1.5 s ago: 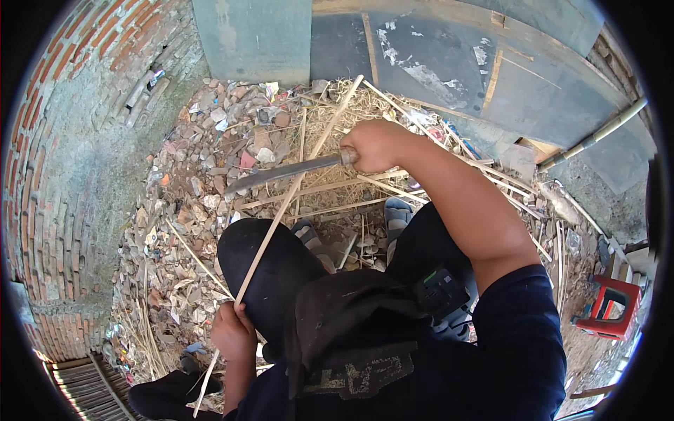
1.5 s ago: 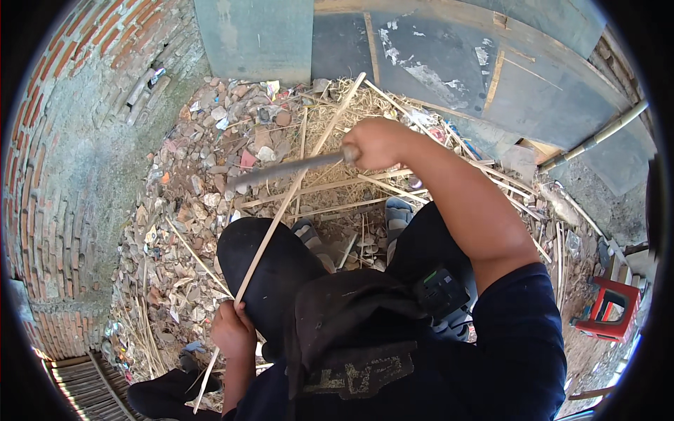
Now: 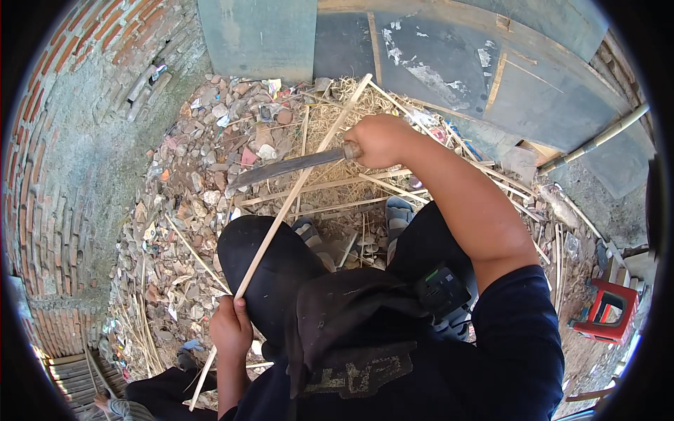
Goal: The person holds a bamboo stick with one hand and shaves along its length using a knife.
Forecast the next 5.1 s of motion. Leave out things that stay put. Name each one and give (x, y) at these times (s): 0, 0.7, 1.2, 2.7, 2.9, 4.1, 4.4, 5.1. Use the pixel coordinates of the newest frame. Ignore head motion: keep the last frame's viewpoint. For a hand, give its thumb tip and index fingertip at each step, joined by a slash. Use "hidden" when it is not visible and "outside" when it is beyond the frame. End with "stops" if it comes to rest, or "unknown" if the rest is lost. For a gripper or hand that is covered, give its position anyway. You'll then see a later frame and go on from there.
long knife with wooden handle: (299, 163) (330, 100) (339, 90) (308, 121) (300, 152) (304, 133) (313, 100) (357, 64)
long thin bamboo stick: (274, 226) (276, 221) (273, 212) (273, 198) (272, 199) (270, 200) (267, 200) (274, 208)
right hand: (363, 148)/(365, 149) (380, 122)/(381, 121) (383, 121)/(379, 119) (367, 121)/(366, 117) (363, 131)/(360, 129) (371, 131)/(364, 126) (373, 118)/(368, 111) (397, 98)/(396, 91)

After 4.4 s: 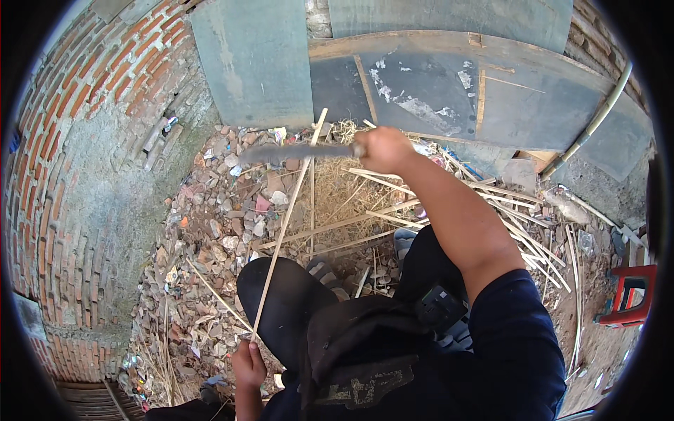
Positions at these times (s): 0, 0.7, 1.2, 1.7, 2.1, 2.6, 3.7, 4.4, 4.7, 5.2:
long knife with wooden handle: (307, 151) (342, 111) (353, 83) (296, 192) (298, 197) (295, 205) (299, 216) (292, 224) (330, 134) (295, 215)
long thin bamboo stick: (278, 244) (285, 251) (291, 230) (292, 245) (289, 250) (289, 258) (292, 254) (289, 250) (288, 254) (286, 248)
left hand: (253, 343)/(254, 352) (253, 343)/(253, 352) (264, 341)/(265, 346) (266, 339)/(265, 346) (267, 339)/(266, 346) (266, 339)/(263, 344) (263, 335)/(260, 342) stops
right hand: (363, 160)/(358, 154) (383, 138)/(382, 130) (368, 126)/(377, 121) (352, 187)/(351, 185) (355, 186)/(353, 181) (353, 187)/(352, 184) (356, 184)/(354, 184) (352, 193)/(347, 191) (379, 149)/(380, 143) (355, 188)/(345, 187)

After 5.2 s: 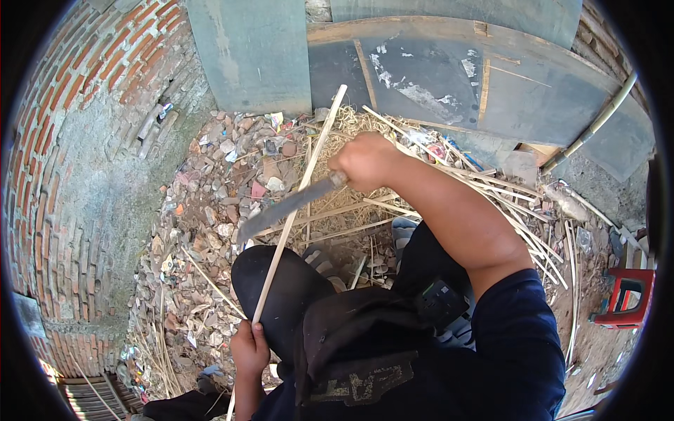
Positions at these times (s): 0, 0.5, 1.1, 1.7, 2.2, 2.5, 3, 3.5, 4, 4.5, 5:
long knife with wooden handle: (293, 202) (331, 99) (313, 155) (292, 199) (321, 116) (292, 197) (380, 77) (296, 179) (303, 163) (301, 180) (303, 178)
long thin bamboo stick: (283, 236) (285, 233) (288, 243) (284, 239) (275, 241) (276, 242) (279, 241) (285, 242) (285, 250) stops
left hand: (258, 324)/(256, 332) (258, 323)/(255, 333) (251, 329)/(251, 336) (256, 336)/(255, 342) (250, 342)/(250, 350) (250, 341)/(250, 347) (253, 344)/(253, 350) (261, 338)/(260, 343) (260, 338)/(257, 341) (257, 337)/(254, 337) (255, 337)/(251, 338)
right hand: (356, 175)/(346, 174) (384, 128)/(385, 119) (376, 152)/(367, 150) (357, 170)/(351, 170) (381, 136)/(376, 130) (358, 170)/(349, 167) (396, 119)/(407, 114) (361, 167)/(356, 161) (359, 161)/(365, 160) (361, 166)/(362, 168) (363, 166)/(363, 162)

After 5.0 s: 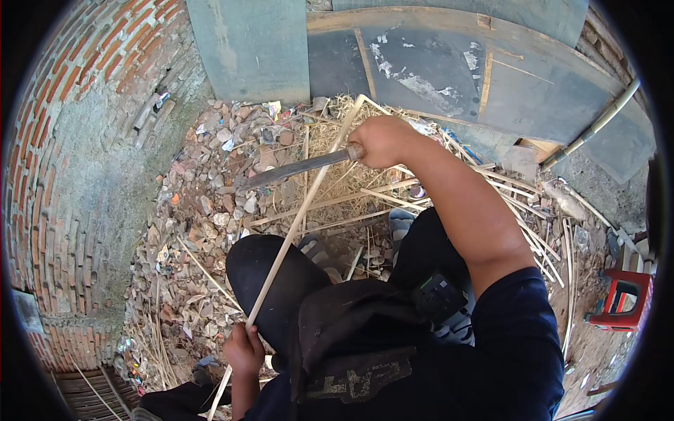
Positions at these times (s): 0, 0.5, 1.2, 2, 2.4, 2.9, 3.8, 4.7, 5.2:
long knife with wooden handle: (303, 165) (314, 142) (386, 60) (303, 125) (284, 171) (292, 172) (322, 118) (331, 110) (318, 121)
long thin bamboo stick: (286, 242) (288, 241) (293, 212) (275, 219) (277, 220) (276, 224) (286, 222) stops
left hand: (250, 326)/(247, 328) (251, 326)/(247, 327) (250, 323)/(253, 328) (254, 320)/(254, 327) (250, 321)/(253, 332) (249, 320)/(248, 331) (251, 320)/(256, 335) (250, 320)/(251, 331) (253, 320)/(258, 337)
right hand: (364, 155)/(364, 151) (376, 139)/(377, 136) (401, 105)/(410, 100) (353, 148)/(356, 146) (348, 160)/(347, 157) (356, 160)/(356, 155) (363, 144)/(367, 137) (370, 134)/(372, 132) (363, 145)/(365, 140)

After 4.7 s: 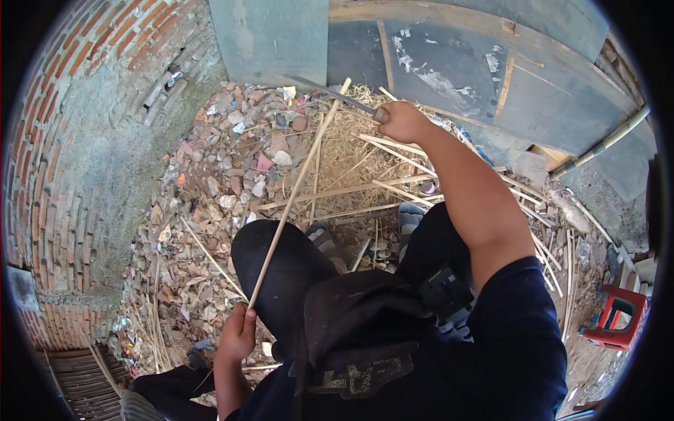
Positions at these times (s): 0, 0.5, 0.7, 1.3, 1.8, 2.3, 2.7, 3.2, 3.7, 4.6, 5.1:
long knife with wooden handle: (341, 98) (328, 109) (305, 147) (294, 159) (292, 159) (288, 169) (341, 93) (335, 98) (313, 120) (298, 136) (377, 67)
long thin bamboo stick: (286, 214) (289, 214) (291, 218) (286, 227) (285, 229) (284, 230) (288, 225) (285, 232) (284, 216) (284, 212) (269, 199)
right hand: (379, 124)/(382, 122) (372, 134)/(374, 130) (363, 151)/(362, 145) (362, 152)/(361, 150) (355, 159)/(357, 150) (356, 156)/(355, 152) (380, 123)/(383, 121) (378, 123)/(379, 120) (366, 141)/(366, 137) (359, 144)/(352, 137) (400, 113)/(410, 106)

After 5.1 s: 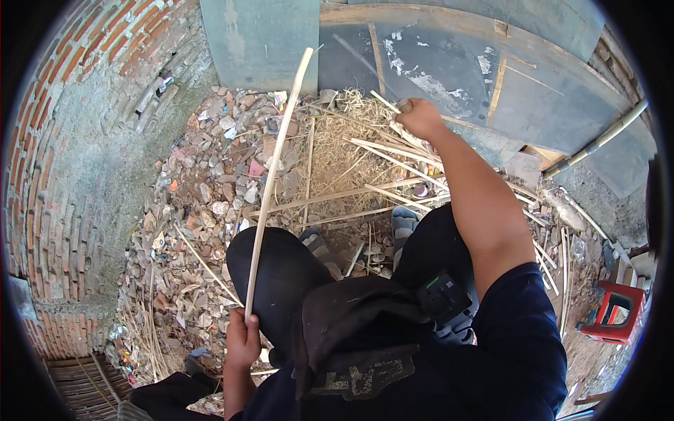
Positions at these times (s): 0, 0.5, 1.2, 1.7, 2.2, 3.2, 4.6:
long knife with wooden handle: (372, 72) (312, 99) (278, 164) (286, 156) (293, 149) (294, 158) (329, 107)
long thin bamboo stick: (264, 205) (263, 211) (271, 214) (276, 236) (278, 236) (281, 228) (285, 228)
right hand: (395, 118)/(405, 110) (363, 126)/(367, 115) (342, 169)/(341, 165) (349, 165)/(350, 158) (353, 160)/(355, 153) (359, 154)/(361, 149) (382, 133)/(380, 127)

